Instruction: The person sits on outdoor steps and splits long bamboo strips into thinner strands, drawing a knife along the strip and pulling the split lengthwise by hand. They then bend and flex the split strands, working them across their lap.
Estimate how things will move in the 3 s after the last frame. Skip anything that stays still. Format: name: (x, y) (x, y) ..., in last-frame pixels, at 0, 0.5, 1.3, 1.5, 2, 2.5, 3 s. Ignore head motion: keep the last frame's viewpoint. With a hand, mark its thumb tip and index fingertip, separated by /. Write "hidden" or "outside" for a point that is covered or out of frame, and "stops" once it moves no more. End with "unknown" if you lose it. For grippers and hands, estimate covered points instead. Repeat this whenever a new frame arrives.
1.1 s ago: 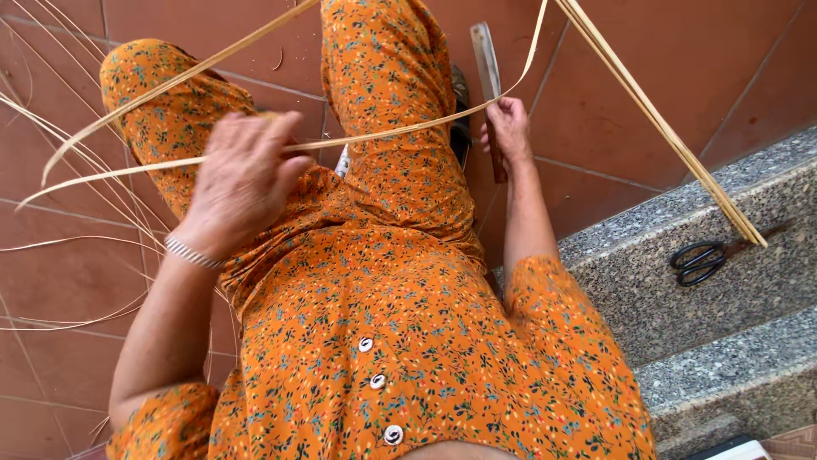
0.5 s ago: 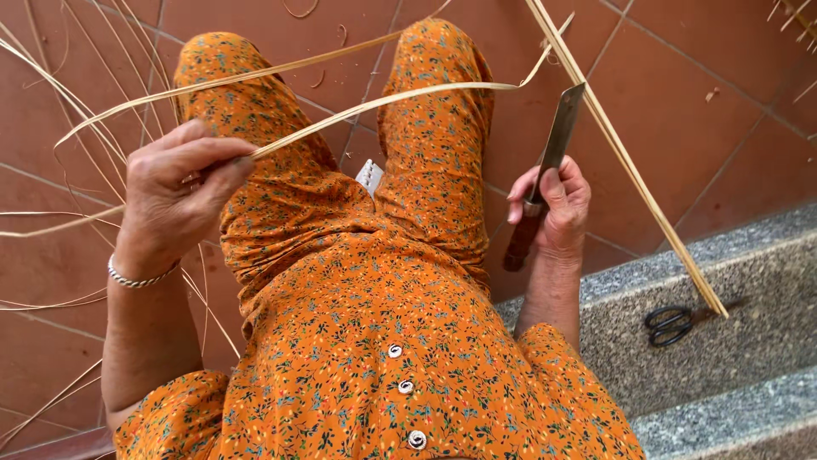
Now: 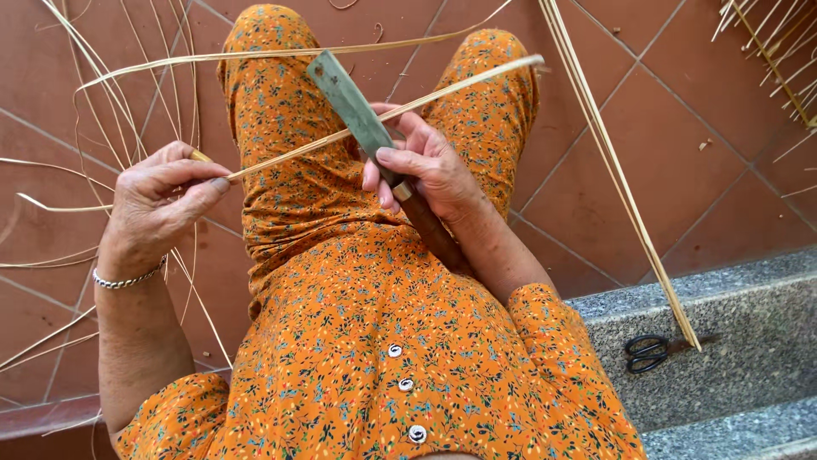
wooden-handled knife: (383, 156) (382, 146) (493, 98) (503, 96) (437, 119) (548, 116) (520, 133)
long bamboo strip: (274, 160) (319, 146) (280, 129) (279, 120) (351, 116) (322, 128) (344, 107)
left hand: (224, 184)/(228, 172) (305, 161)/(307, 155) (116, 192)/(120, 190) (106, 198)/(99, 183) (344, 134)/(343, 107) (294, 137)/(296, 129) (335, 118)/(336, 104)
right hand: (385, 153)/(368, 107) (377, 135)/(368, 116) (492, 78)/(494, 57) (504, 72)/(506, 51) (438, 110)/(435, 85) (566, 87)/(561, 72) (530, 139)/(516, 84)

